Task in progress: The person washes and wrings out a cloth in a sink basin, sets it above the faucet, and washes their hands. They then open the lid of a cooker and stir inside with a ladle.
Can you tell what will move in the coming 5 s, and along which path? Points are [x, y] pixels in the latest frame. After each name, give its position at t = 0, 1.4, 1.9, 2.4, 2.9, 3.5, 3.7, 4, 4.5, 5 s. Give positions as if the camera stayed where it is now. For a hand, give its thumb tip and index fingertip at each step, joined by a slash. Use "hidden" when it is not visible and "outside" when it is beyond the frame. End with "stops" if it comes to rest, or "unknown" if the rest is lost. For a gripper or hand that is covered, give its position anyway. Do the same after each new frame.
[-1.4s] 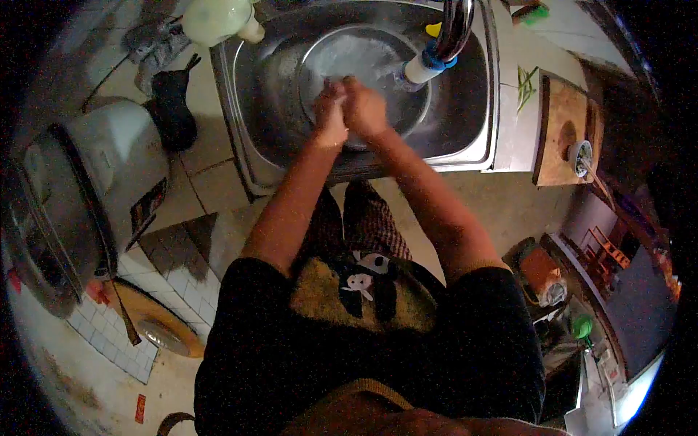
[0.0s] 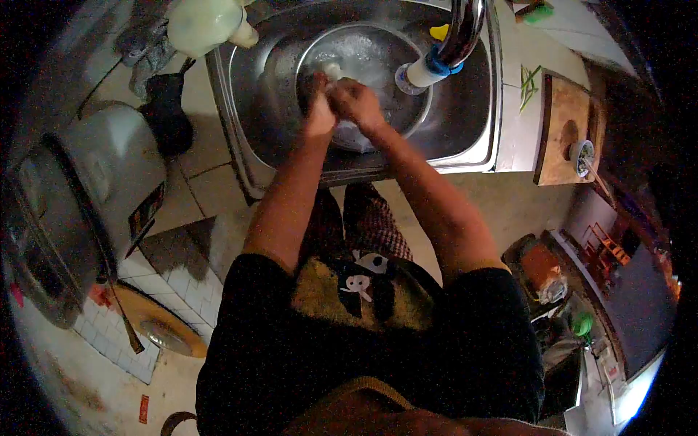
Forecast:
white cloth: [332, 74] [334, 88] [356, 77] [351, 74] [341, 85] [341, 78] [328, 81] [331, 105] [353, 74] [331, 79]
left hand: [321, 78]/[335, 76] [320, 75]/[340, 73] [334, 70]/[345, 69] [337, 77]/[327, 61] [320, 74]/[335, 73] [322, 77]/[330, 75] [313, 72]/[329, 72] [328, 79]/[347, 80] [342, 88]/[343, 72] [313, 73]/[333, 74]
right hand: [333, 91]/[336, 91] [319, 109]/[326, 103] [377, 67]/[381, 61] [367, 80]/[375, 58] [314, 111]/[322, 103] [354, 75]/[356, 65] [319, 100]/[322, 87] [328, 85]/[332, 83] [361, 83]/[360, 64] [319, 100]/[320, 94]

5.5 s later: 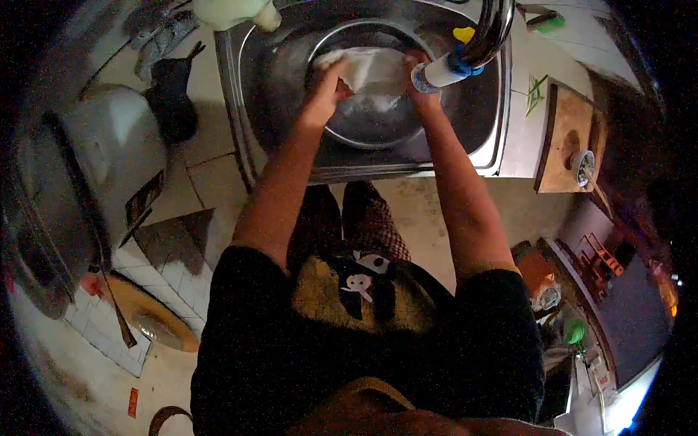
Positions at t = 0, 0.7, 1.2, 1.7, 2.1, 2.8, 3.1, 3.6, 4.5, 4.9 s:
white cloth: [374, 74] [380, 86] [352, 80] [350, 99] [350, 71] [358, 65] [379, 93] [432, 97] [442, 111] [421, 9]
round steel basin: [373, 82] [373, 82] [373, 82] [373, 82] [375, 84] [360, 85] [366, 75] [397, 93] [378, 84] [375, 79]
left hand: [342, 59]/[350, 63] [353, 78]/[354, 73] [339, 83]/[349, 86] [335, 78]/[350, 78] [326, 81]/[311, 61] [305, 98]/[290, 78] [318, 103]/[297, 84] [331, 114]/[323, 86] [326, 103]/[300, 71] [321, 104]/[295, 71]
right hand: [403, 67]/[407, 58] [410, 88]/[410, 78] [352, 88]/[361, 80] [348, 79]/[355, 80] [362, 93]/[361, 71] [375, 81]/[369, 69] [395, 94]/[392, 88] [427, 90]/[430, 81] [434, 84]/[432, 79] [457, 7]/[439, 5]

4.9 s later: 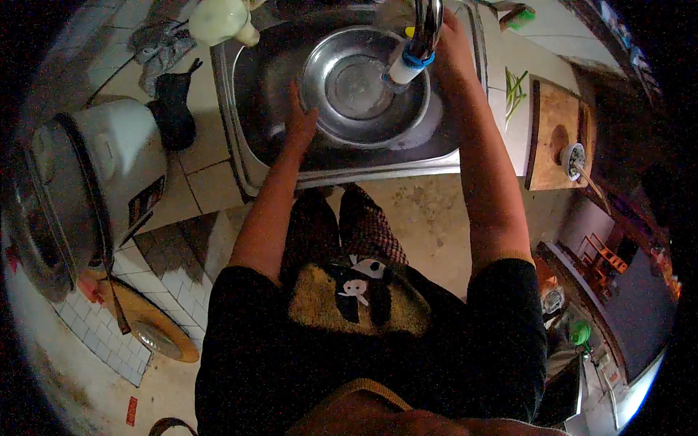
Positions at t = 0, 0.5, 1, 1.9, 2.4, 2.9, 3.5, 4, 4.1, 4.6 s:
white cloth: [397, 17] hidden hidden [353, 99] [346, 103] [369, 116] [367, 107] [377, 125] [370, 127] [369, 116]
left hand: [316, 110]/[292, 80] [304, 113]/[286, 87] [304, 110]/[290, 85] [346, 90]/[358, 85] [347, 85]/[360, 84] [332, 93]/[339, 85] [316, 96]/[322, 84] [356, 158]/[363, 121] [345, 149]/[349, 120] [349, 92]/[365, 98]
right hand: [427, 12]/[413, 13] outside [413, 63]/[402, 57] [356, 101]/[357, 89] [352, 106]/[356, 89] [413, 106]/[393, 106] [425, 111]/[432, 100] [374, 125]/[376, 113] [381, 128]/[383, 121] [379, 110]/[375, 104]

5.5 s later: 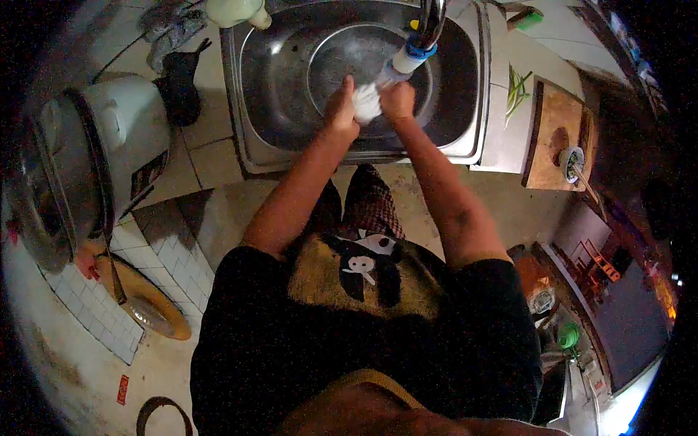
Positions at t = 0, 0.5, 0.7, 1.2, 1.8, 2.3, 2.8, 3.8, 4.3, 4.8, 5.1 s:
white cloth: [366, 102] [362, 91] [357, 87] [346, 101] [359, 83] [363, 85] [364, 79] [378, 91] [368, 88] [370, 86] [345, 77]
left hand: [342, 79]/[355, 85] [350, 89]/[350, 72] [336, 79]/[340, 75] [339, 81]/[355, 87] [344, 82]/[348, 78] [337, 76]/[335, 69] [339, 77]/[331, 64] [366, 73]/[372, 73] [342, 88]/[340, 82] [344, 93]/[341, 91] [340, 83]/[353, 82]
right hand: [373, 90]/[380, 84] [376, 95]/[379, 80] [361, 91]/[373, 77] [350, 89]/[353, 83] [378, 84]/[382, 74] [398, 80]/[395, 74] [403, 90]/[408, 72] [378, 72]/[380, 67] outside [403, 56]/[408, 44] [345, 84]/[357, 76]

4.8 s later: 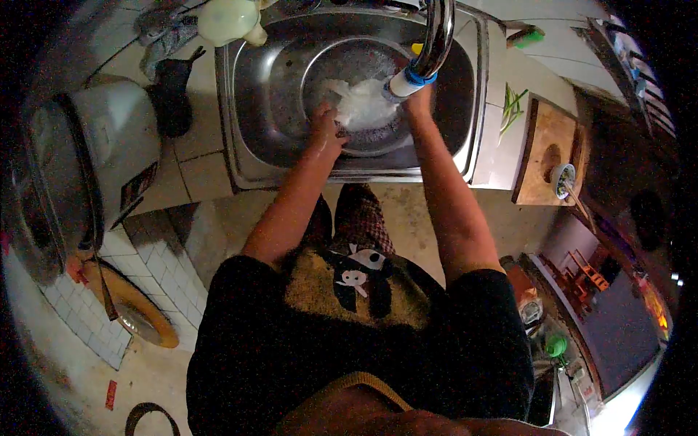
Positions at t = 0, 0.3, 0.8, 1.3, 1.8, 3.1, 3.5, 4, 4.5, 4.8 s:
white cloth: [363, 102] [338, 91] [359, 100] [357, 82] [358, 85] [342, 98] [334, 92] [354, 88] [344, 85] [343, 98]
left hand: [336, 108]/[334, 105] [333, 97]/[346, 96] [339, 85]/[349, 86] [356, 89]/[360, 71] [358, 89]/[361, 77] [333, 92]/[346, 93] [336, 87]/[347, 91] [352, 97]/[348, 79] [330, 85]/[342, 87] [344, 87]/[345, 94]
right hand: [398, 73]/[405, 60] [337, 98]/[350, 90] [371, 92]/[376, 83] [378, 95]/[367, 82] [365, 100]/[369, 90] [344, 101]/[350, 94] [322, 111]/[330, 95] [370, 95]/[375, 78] [348, 96]/[353, 87] [328, 106]/[335, 97]

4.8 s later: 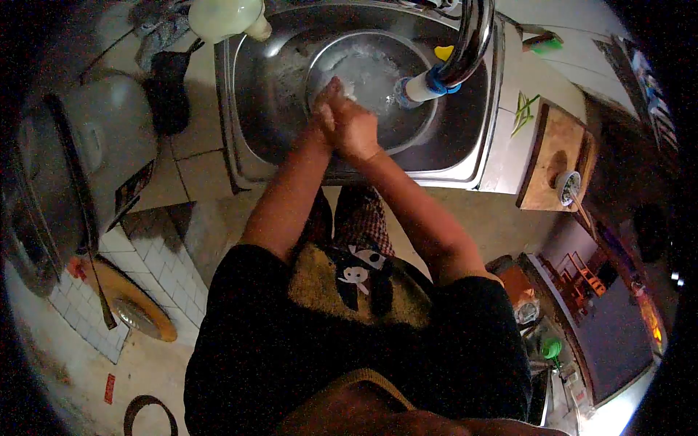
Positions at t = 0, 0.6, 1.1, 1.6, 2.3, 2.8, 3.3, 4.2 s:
white cloth: [346, 96] [361, 109] [362, 97] [343, 77] [365, 89] [346, 91] [339, 90] [358, 116]
left hand: [347, 84]/[348, 91] [359, 110]/[360, 95] [332, 86]/[325, 73] [339, 81]/[349, 83] [334, 84]/[324, 74] [333, 68]/[353, 76] [334, 77]/[345, 88] [339, 123]/[344, 118]
right hand: [328, 106]/[336, 96] [383, 102]/[386, 91] [411, 91]/[416, 78] [351, 93]/[353, 93] [396, 82]/[402, 71] [324, 117]/[331, 110] [333, 100]/[339, 95] [391, 130]/[389, 127]

